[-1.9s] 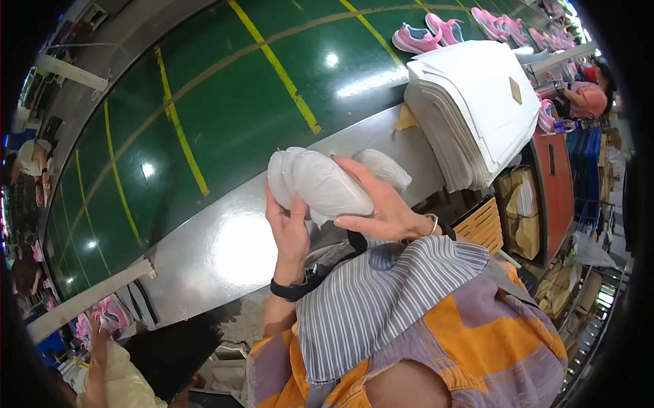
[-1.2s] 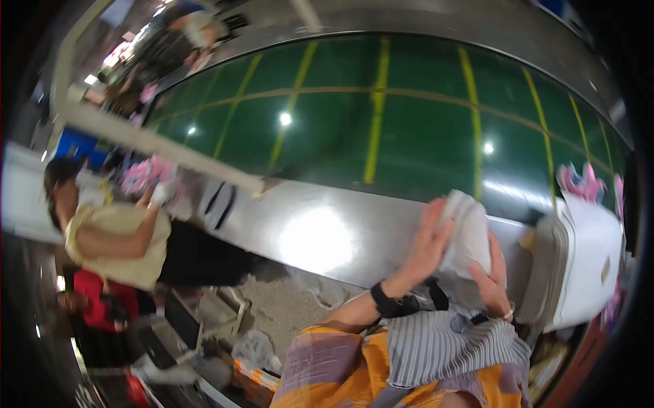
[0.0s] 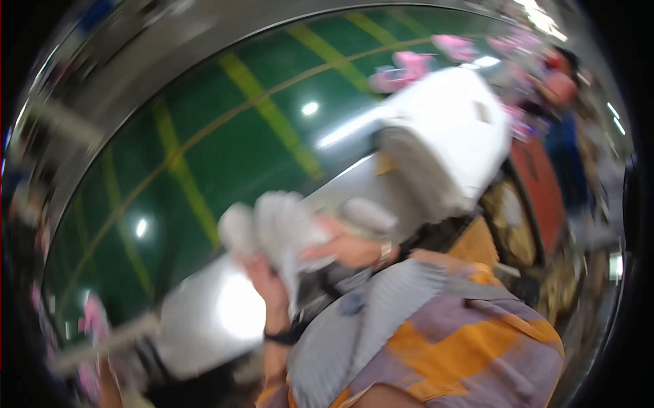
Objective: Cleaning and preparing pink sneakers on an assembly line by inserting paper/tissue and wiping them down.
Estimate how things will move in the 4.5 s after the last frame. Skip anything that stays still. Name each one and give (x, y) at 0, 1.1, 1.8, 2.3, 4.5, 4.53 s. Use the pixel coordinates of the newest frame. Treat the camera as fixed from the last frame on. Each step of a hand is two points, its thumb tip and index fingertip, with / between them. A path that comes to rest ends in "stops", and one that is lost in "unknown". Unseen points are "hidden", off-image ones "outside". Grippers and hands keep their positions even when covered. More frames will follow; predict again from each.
stack of white shoe inserts: (271, 230) (329, 187) (297, 178) (334, 140) (271, 284) (274, 282)
pink sneaker: (391, 80) (391, 80) (388, 69) (199, 198) stops
pink sneaker: (413, 63) (413, 63) (413, 63) (411, 53) (252, 180) (252, 180)
left hand: (256, 252)/(237, 238) (325, 164)/(301, 162) (303, 153)/(285, 137) (346, 125)/(357, 91) (256, 278)/(246, 275) (253, 276)/(236, 276)
right hand: (305, 256)/(291, 215) (329, 162)/(327, 140) (379, 92)/(383, 84) (405, 56)/(400, 52) (299, 175)/(283, 162) (303, 179)/(287, 165)

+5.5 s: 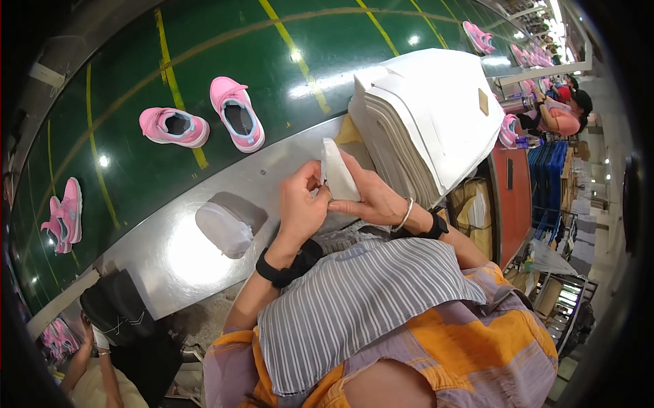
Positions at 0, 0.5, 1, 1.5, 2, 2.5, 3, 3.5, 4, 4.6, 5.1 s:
stack of white shoe inserts: (224, 230) (224, 230) (224, 230) (224, 230) (224, 230) (225, 224) (213, 220) (304, 253) (356, 340) (374, 382) (447, 374)
stack of white shoe inserts: (336, 173) (315, 191) (315, 180) (319, 176) (306, 177) (261, 200) (244, 207) (339, 297) (376, 375) (371, 403) (444, 393)
left hand: (333, 189)/(331, 175) (319, 209)/(307, 200) (311, 203)/(297, 167) (307, 189)/(304, 163) (285, 196)/(275, 168) (222, 220)/(189, 215) (218, 212)/(223, 197) (337, 269)/(341, 248) (372, 370)/(386, 346) (384, 407)/(393, 392) (454, 396)/(461, 383)
right hand: (333, 207)/(332, 148) (341, 194)/(319, 170) (334, 198)/(320, 160) (344, 185)/(321, 159) (335, 188)/(312, 150) (279, 218)/(275, 173) (228, 235)/(245, 203) (330, 312)/(335, 283) (364, 390)/(381, 360) outside/(379, 393) (444, 397)/(446, 389)

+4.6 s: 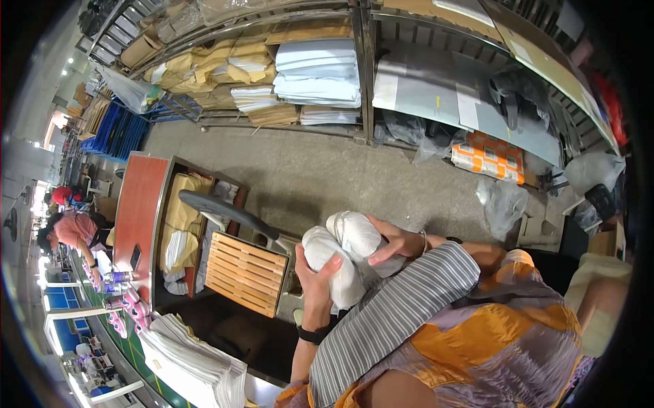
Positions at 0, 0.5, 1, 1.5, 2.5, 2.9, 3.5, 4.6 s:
stack of white shoe inserts: (332, 265) (237, 130) (192, 30) (154, 24) (168, 27) (198, 3) (188, 6) hidden
stack of white shoe inserts: (363, 241) (263, 109) (207, 8) outside outside outside (198, 2) hidden
left hand: (339, 256)/(318, 238) (240, 109)/(228, 109) (181, 15)/(180, 19) (140, 15)/(147, 15) (161, 15)/(164, 15) outside (181, 1)/outside outside
right hand: (372, 263)/(348, 223) (257, 122)/(263, 97) (196, 14)/(209, 3) outside outside outside outside (105, 46)/(71, 46)

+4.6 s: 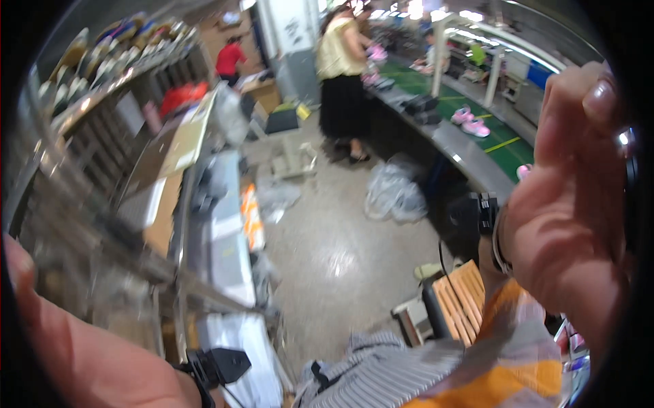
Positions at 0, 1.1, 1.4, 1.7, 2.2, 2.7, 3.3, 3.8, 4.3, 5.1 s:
small tan rubber block: hidden (583, 255) (583, 255) (583, 255) (583, 255) (583, 255) (583, 255) (583, 255) (581, 254) (573, 270)

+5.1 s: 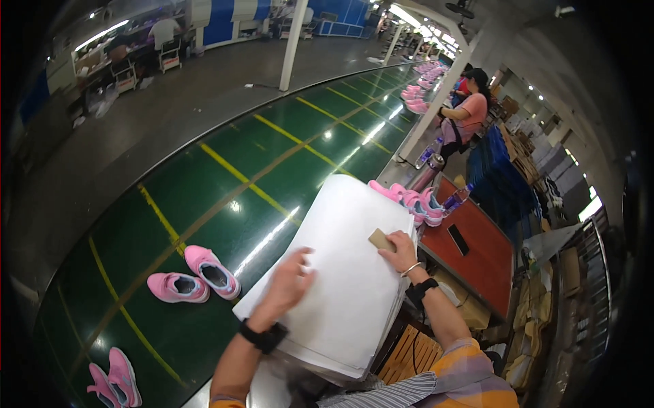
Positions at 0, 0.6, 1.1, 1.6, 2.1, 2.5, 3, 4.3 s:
pink sneaker: (212, 271) (212, 271) (212, 271) (212, 271) (212, 271) (212, 271) (212, 271) (202, 257)
small tan rubber block: (381, 241) (355, 301) (362, 259) (368, 269) (375, 280) (375, 280) (375, 280) hidden
white tissue paper sheet: (332, 270) (331, 259) (325, 250) (319, 267) (298, 311) (255, 261) (221, 291) (219, 257)
left hand: (307, 274)/(304, 255) (350, 261)/(335, 264) (330, 259)/(323, 258) (325, 270)/(306, 260) (310, 302)/(309, 292) (269, 306)/(266, 280) (245, 314)/(222, 288) (206, 246)/(199, 243)
right hand: (378, 255)/(384, 240) (380, 285)/(377, 283) (378, 258)/(374, 260) (349, 308)/(345, 307) (335, 313)/(322, 296) (299, 285)/(288, 269) (255, 353)/(240, 289) (223, 264)/(219, 254)

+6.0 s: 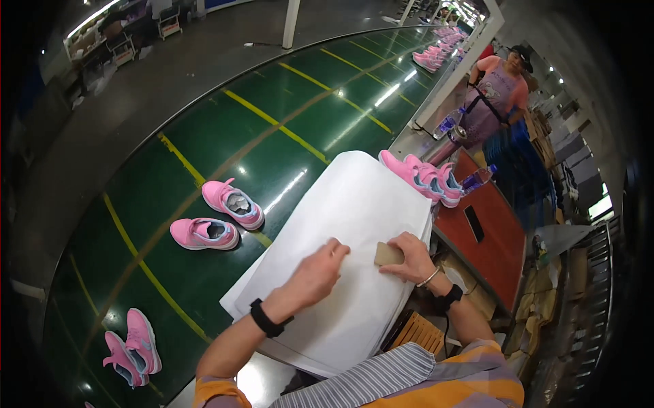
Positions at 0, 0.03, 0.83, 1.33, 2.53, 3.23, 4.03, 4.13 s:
pink sneaker: (204, 234) (204, 234) (204, 234) (204, 234) (204, 234) (204, 234) (169, 246) (163, 252)
small tan rubber block: (387, 255) (389, 255) (370, 258) hidden hidden hidden hidden hidden
white tissue paper sheet: (337, 255) (337, 255) (334, 234) (295, 263) (180, 257) (206, 296) (290, 205) (264, 213)
left hand: (332, 267)/(342, 247) (335, 270)/(349, 248) (333, 241)/(319, 237) (289, 279)/(296, 258) (195, 306)/(170, 260) (185, 272)/(156, 271) (171, 244)/(164, 238) (162, 253)/(157, 249)
right hand: (387, 266)/(396, 251) (392, 257)/(400, 245) (373, 264)/(370, 253) (310, 310)/(298, 270) (214, 307)/(208, 282) (212, 337)/(189, 274) (298, 227)/(289, 202) (275, 234)/(262, 210)

